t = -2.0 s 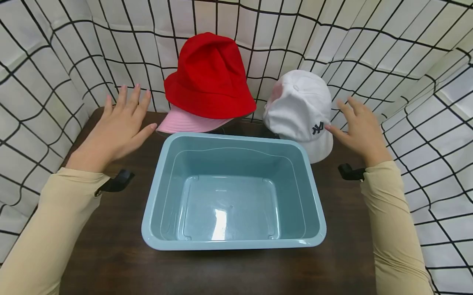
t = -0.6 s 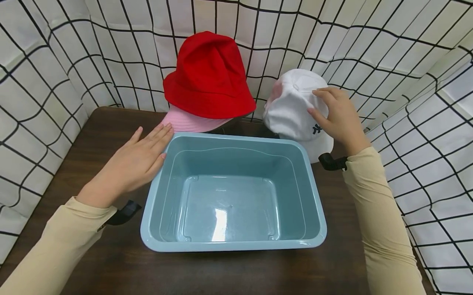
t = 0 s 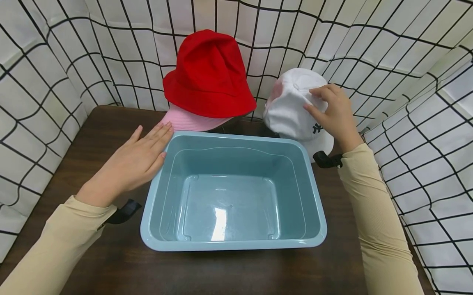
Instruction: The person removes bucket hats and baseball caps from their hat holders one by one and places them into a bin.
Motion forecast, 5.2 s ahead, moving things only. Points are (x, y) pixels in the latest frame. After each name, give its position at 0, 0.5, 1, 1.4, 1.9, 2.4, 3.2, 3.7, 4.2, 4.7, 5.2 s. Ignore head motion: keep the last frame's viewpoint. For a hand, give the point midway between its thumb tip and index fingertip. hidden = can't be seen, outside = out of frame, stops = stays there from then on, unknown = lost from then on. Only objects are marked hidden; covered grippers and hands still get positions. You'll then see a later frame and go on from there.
white baseball cap with black NY logo: (298, 111) (297, 110) (298, 110) (297, 111) (296, 111) (297, 111) (299, 109) (305, 104) (310, 98) (310, 105) (309, 106)
right hand: (299, 101) (297, 104) (298, 106) (300, 106) (302, 107) (300, 105) (311, 99) (319, 93) (328, 87) (320, 85) (316, 90)

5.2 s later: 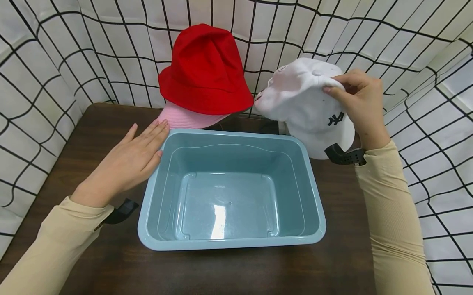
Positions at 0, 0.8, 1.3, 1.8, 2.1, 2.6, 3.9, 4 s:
white baseball cap with black NY logo: (307, 102) (309, 101) (297, 116) (286, 125) (276, 138) (261, 157) (235, 190) (234, 188)
right hand: (315, 86) (321, 82) (318, 81) (302, 95) (290, 103) (272, 120) (239, 162) (239, 163)

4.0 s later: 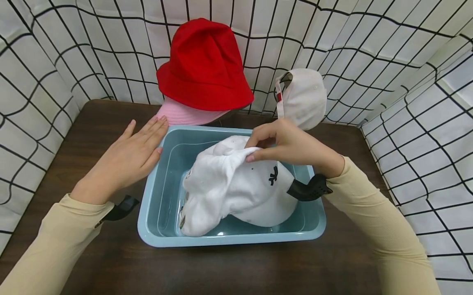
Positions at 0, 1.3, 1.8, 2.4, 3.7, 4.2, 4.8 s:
white baseball cap with black NY logo: (234, 185) (225, 198) stops
right hand: (239, 160) (223, 182) (218, 182) (215, 184) (213, 179) (214, 175) (223, 165)

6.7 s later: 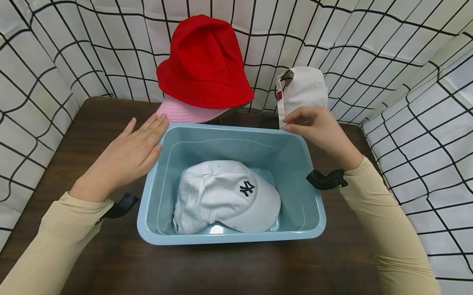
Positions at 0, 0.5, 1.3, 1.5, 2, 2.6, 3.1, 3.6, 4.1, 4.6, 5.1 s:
off-white baseball cap with strap buckle: (302, 93) (302, 93) (302, 93) (302, 93) (302, 93) (302, 93) (302, 97) (302, 97) (304, 97) (312, 94) (325, 89)
right hand: (275, 126) (289, 119) (314, 104) (318, 101) (317, 97) (312, 95) (312, 95) (312, 95) (315, 92) (324, 82) (344, 73)

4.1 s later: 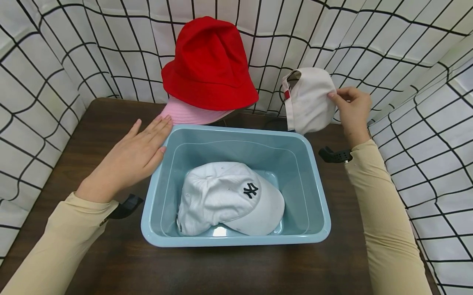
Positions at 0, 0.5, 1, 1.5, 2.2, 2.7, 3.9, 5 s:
off-white baseball cap with strap buckle: (310, 99) (318, 96) (331, 91) (335, 94) (338, 97) (344, 95) (355, 87) (309, 128)
right hand: (320, 93) (330, 84) (351, 74) (353, 74) (349, 75) (354, 70) (381, 60) (326, 94)

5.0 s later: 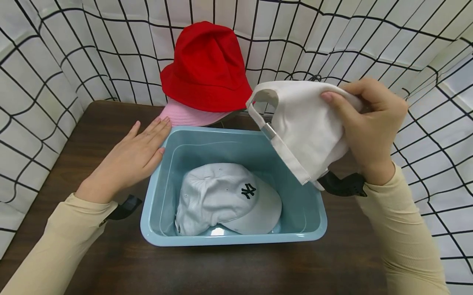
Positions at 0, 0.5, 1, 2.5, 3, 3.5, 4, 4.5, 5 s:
off-white baseball cap with strap buckle: (305, 128) (276, 154) (266, 163) (238, 192) (224, 187) (219, 194) (214, 191) (210, 192) (210, 194)
right hand: (321, 96) (269, 128) (246, 143) (211, 188) (194, 159) (203, 175) (201, 178) (194, 184) (191, 189)

